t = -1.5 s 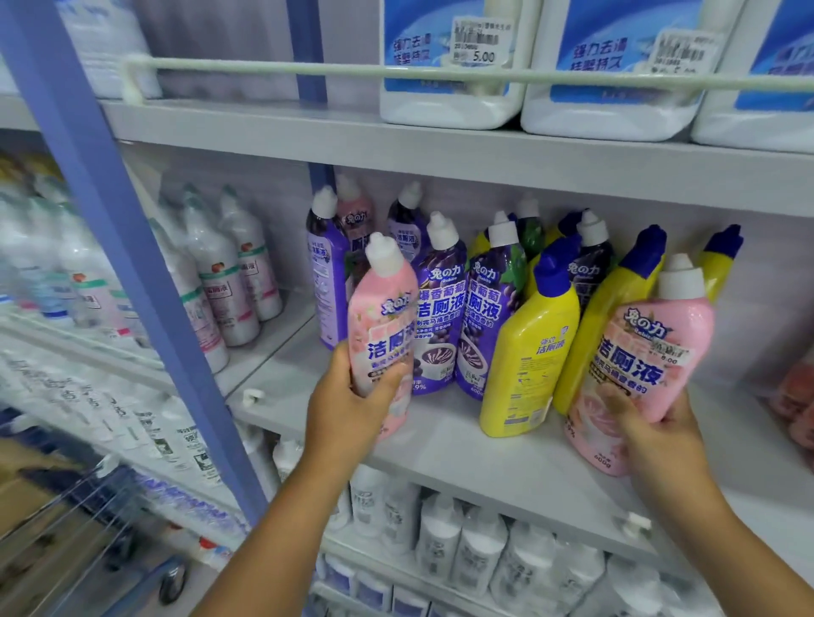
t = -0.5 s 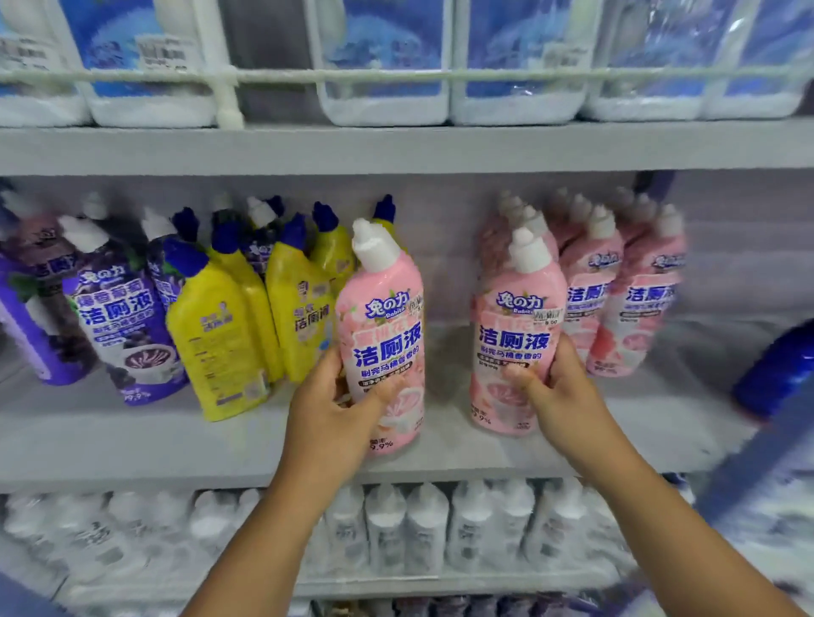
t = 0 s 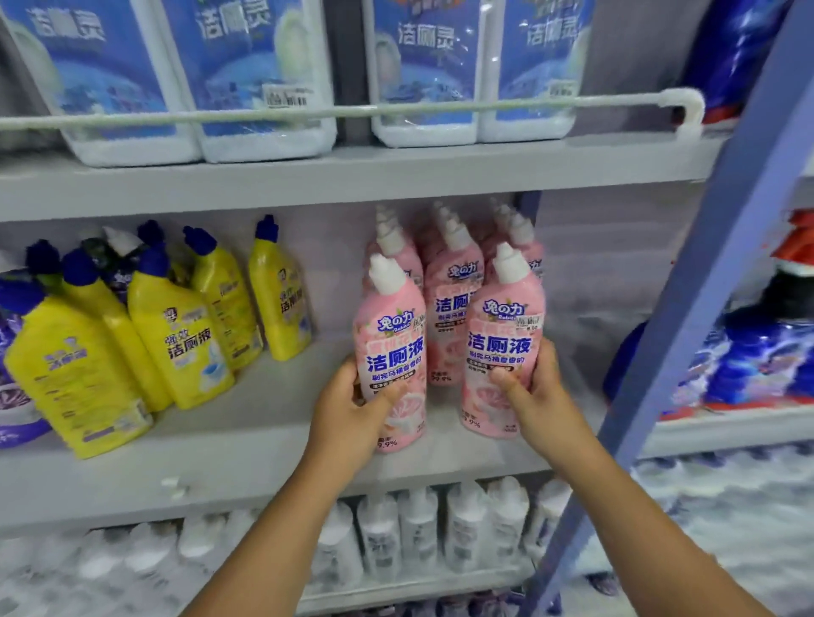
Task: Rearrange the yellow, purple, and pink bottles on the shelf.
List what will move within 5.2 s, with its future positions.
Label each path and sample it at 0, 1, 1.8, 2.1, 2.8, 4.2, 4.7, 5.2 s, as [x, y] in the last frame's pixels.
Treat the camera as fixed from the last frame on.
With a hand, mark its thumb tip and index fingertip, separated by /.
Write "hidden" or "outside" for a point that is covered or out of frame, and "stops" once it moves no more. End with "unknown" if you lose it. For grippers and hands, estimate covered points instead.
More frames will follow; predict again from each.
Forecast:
pink toilet cleaner bottle: [392, 356] [454, 324] [458, 325] [461, 325] [463, 325] [462, 321] stops
pink toilet cleaner bottle: [502, 346] [528, 320] [529, 321] [532, 320] [529, 319] [527, 312] stops
left hand: [399, 387]/[390, 365] [458, 393]/[443, 368] [463, 382]/[450, 362] [464, 381]/[453, 363] [464, 377]/[449, 352] [461, 370]/[443, 344] [457, 370]/[436, 349] [450, 372]/[438, 356]
right hand: [498, 373]/[511, 340] [521, 368]/[545, 343] [509, 373]/[544, 339] [502, 372]/[536, 339] [503, 377]/[536, 339] [506, 372]/[530, 335] [498, 368]/[523, 332] [498, 366]/[524, 330]

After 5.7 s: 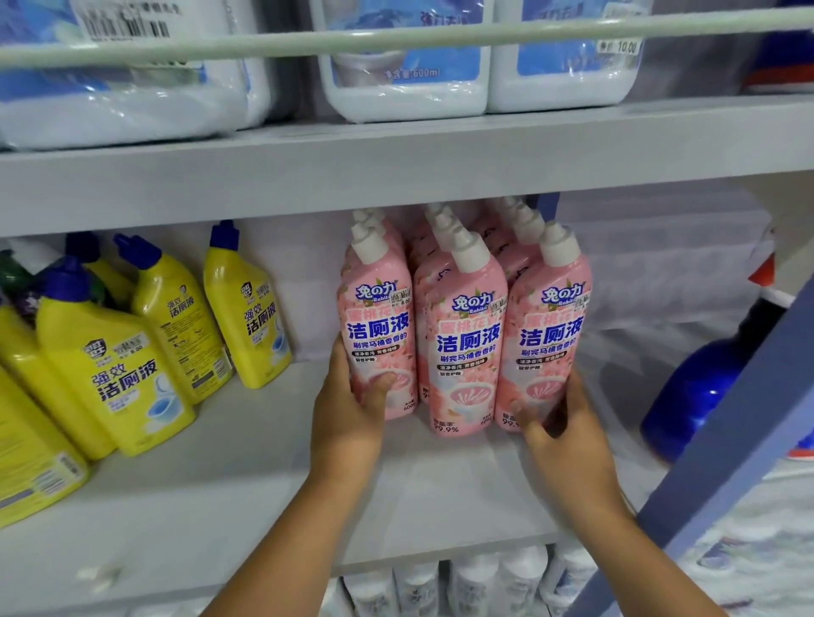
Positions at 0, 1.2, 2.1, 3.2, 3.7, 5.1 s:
pink toilet cleaner bottle: [544, 333] [544, 333] [370, 444] stops
pink toilet cleaner bottle: [378, 326] [358, 265] stops
yellow bottle with blue cap: [28, 452] [28, 452] [28, 452] outside outside hidden
left hand: [390, 373]/[355, 335] [447, 393]/[432, 366] outside outside outside outside
right hand: [514, 404]/[545, 358] [516, 407]/[547, 360] [105, 480]/[131, 435] outside/[56, 376] outside/[62, 370] outside

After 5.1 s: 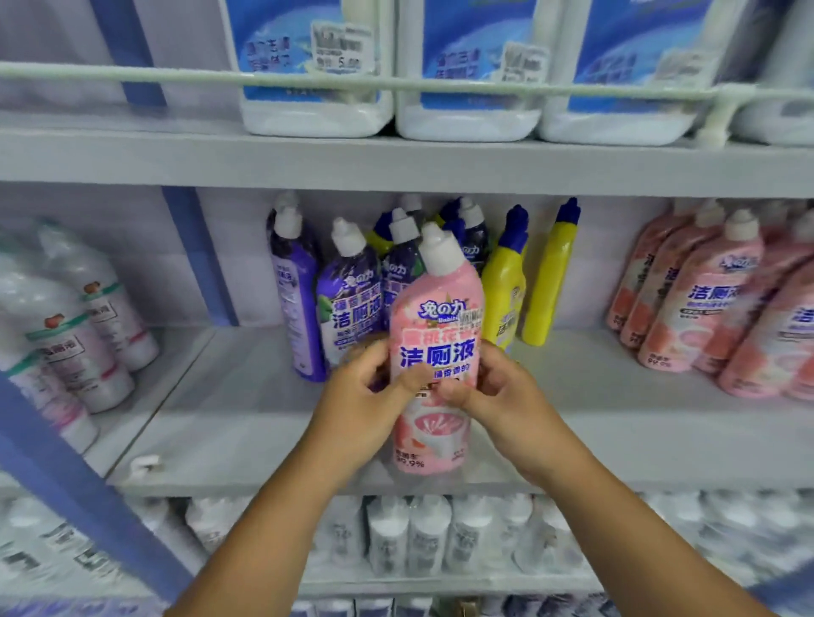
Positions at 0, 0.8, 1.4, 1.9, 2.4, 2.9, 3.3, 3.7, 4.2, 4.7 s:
pink toilet cleaner bottle: [800, 382] [800, 382] outside outside outside outside outside outside outside outside
pink toilet cleaner bottle: [435, 354] [726, 324] [730, 319] [718, 313] [709, 314] [719, 313] [717, 314] [713, 315] [703, 316] [728, 314]
left hand: [424, 361]/[421, 352] [484, 349]/[482, 335] [743, 362]/[702, 332] [733, 368]/[693, 344] [708, 371]/[690, 359] [701, 334]/[660, 320] [682, 288]/[729, 294] [678, 289]/[727, 295] [686, 280]/[709, 289] [735, 346]/[720, 317]
right hand: [434, 390]/[436, 351] [713, 346]/[717, 321] outside outside outside outside outside outside/[813, 324] [808, 343]/outside outside

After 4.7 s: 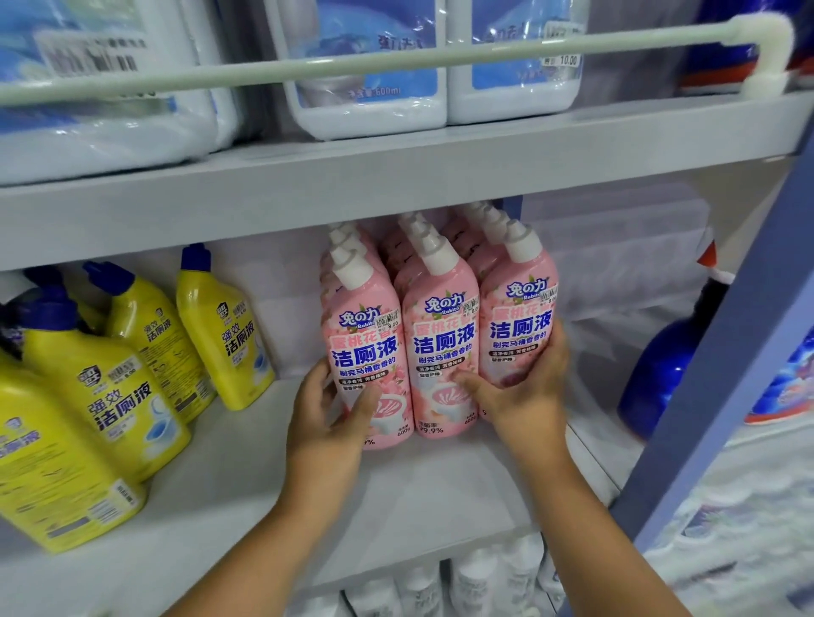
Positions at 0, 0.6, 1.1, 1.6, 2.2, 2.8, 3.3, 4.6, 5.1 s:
pink toilet cleaner bottle: [518, 323] [494, 355] stops
yellow bottle with blue cap: [53, 458] [53, 458] [30, 457] outside outside outside stops
yellow bottle with blue cap: [104, 392] [104, 392] [104, 392] [46, 393] outside outside stops
yellow bottle with blue cap: [155, 341] [155, 341] [155, 341] [155, 341] [155, 341] [155, 341] [155, 341] outside outside
left hand: [376, 390]/[356, 359] [134, 458]/[111, 433] outside outside outside outside outside outside outside
right hand: [451, 376]/[531, 314] [283, 452]/[300, 422] outside/[32, 430] outside/[29, 357] outside outside [172, 326]/[223, 288] outside outside

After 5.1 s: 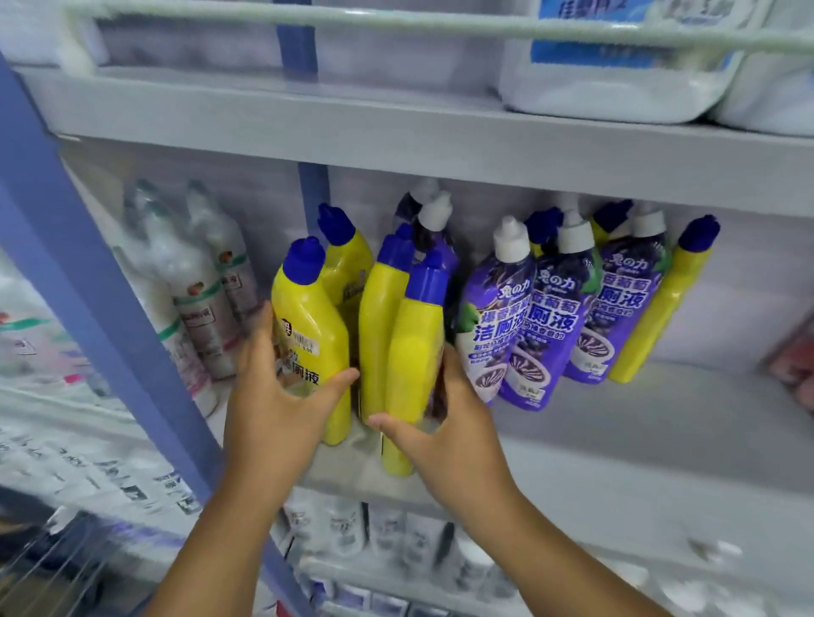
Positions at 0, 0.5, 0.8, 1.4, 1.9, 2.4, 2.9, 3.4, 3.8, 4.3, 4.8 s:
yellow bottle with blue cap: [312, 343] [331, 326] stops
yellow bottle with blue cap: [413, 363] [420, 263] stops
yellow bottle with blue cap: [661, 303] [661, 303] [661, 303] [617, 363] [408, 381] [398, 375] stops
purple toilet cleaner bottle: [493, 315] [493, 315] [493, 315] [493, 315] [493, 315] [493, 315] [493, 315] [493, 315] [493, 315] [493, 315] [513, 290]
purple toilet cleaner bottle: [552, 315] [552, 315] [552, 315] [552, 315] [559, 317] [718, 338] [771, 336] [733, 307] [734, 304] outside outside
purple toilet cleaner bottle: [617, 299] [617, 299] [617, 299] [617, 299] [617, 299] [617, 299] [627, 308] [696, 300] [712, 296] [728, 264] [728, 264]
purple toilet cleaner bottle: [590, 235] [590, 235] [590, 235] [590, 235] [590, 235] [590, 235] [590, 235] [590, 235] [590, 235] [590, 235] [566, 284]
left hand: [362, 371]/[279, 293] [402, 379]/[362, 344] [608, 357]/[581, 313] [688, 433]/[652, 364] [458, 404]/[427, 367] [647, 378]/[625, 339] [643, 355]/[585, 319] [684, 348]/[635, 318] [678, 346]/[634, 320] [581, 373]/[564, 358] [574, 300]/[507, 243]
right hand: [364, 417]/[422, 337] [533, 365]/[530, 369] [679, 291]/[706, 257] [654, 407]/[664, 320] [542, 328]/[550, 302] [697, 347]/[721, 316] [741, 392]/[760, 351] [714, 366]/[724, 331] [708, 360]/[718, 325] [651, 286]/[652, 280] [548, 236]/[557, 237]

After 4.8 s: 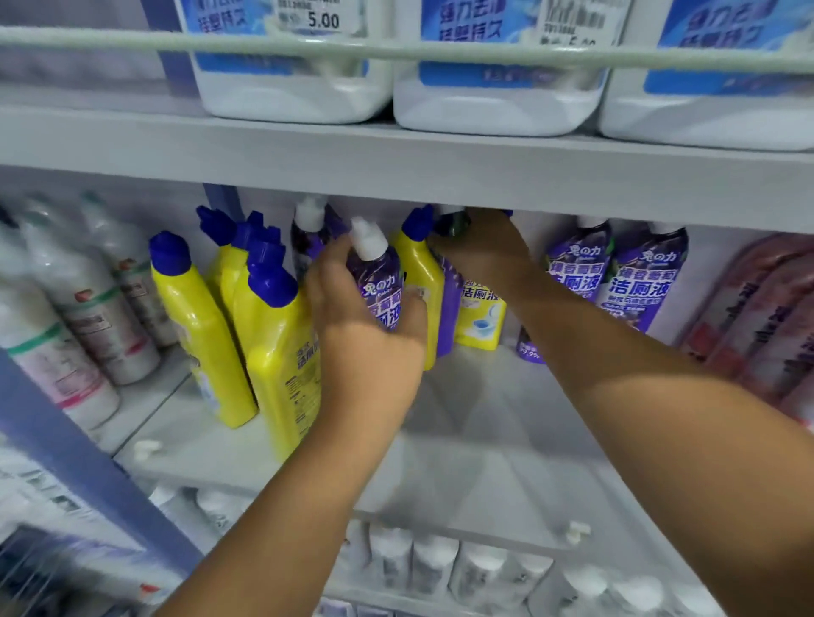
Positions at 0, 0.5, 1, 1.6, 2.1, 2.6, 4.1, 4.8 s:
purple toilet cleaner bottle: [379, 286] [451, 326] [560, 334] [572, 310] [570, 305] [578, 304] [571, 301] [571, 301]
purple toilet cleaner bottle: [448, 280] [594, 345] [672, 349] [656, 322] [655, 314] [651, 311] [636, 312] [636, 312]
purple toilet cleaner bottle: [310, 242] [310, 242] [310, 242] [310, 242] [310, 242] [310, 242] [354, 369] [322, 381]
purple toilet cleaner bottle: [336, 226] [336, 226] [336, 226] [336, 226] [336, 226] [336, 226] [336, 226] [325, 246]
left hand: [411, 293]/[352, 241] [472, 324]/[452, 292] [562, 382]/[544, 342] [562, 364]/[542, 334] [554, 360]/[533, 338] [557, 360]/[540, 343] [386, 391]/[338, 356] [351, 439]/[308, 387]
right hand: [424, 234]/[443, 235] [596, 306]/[585, 257] [639, 384]/[668, 346] [646, 367]/[653, 342] [624, 372]/[641, 341] [621, 370]/[639, 343] [382, 265]/[388, 277] [311, 257]/[327, 245]

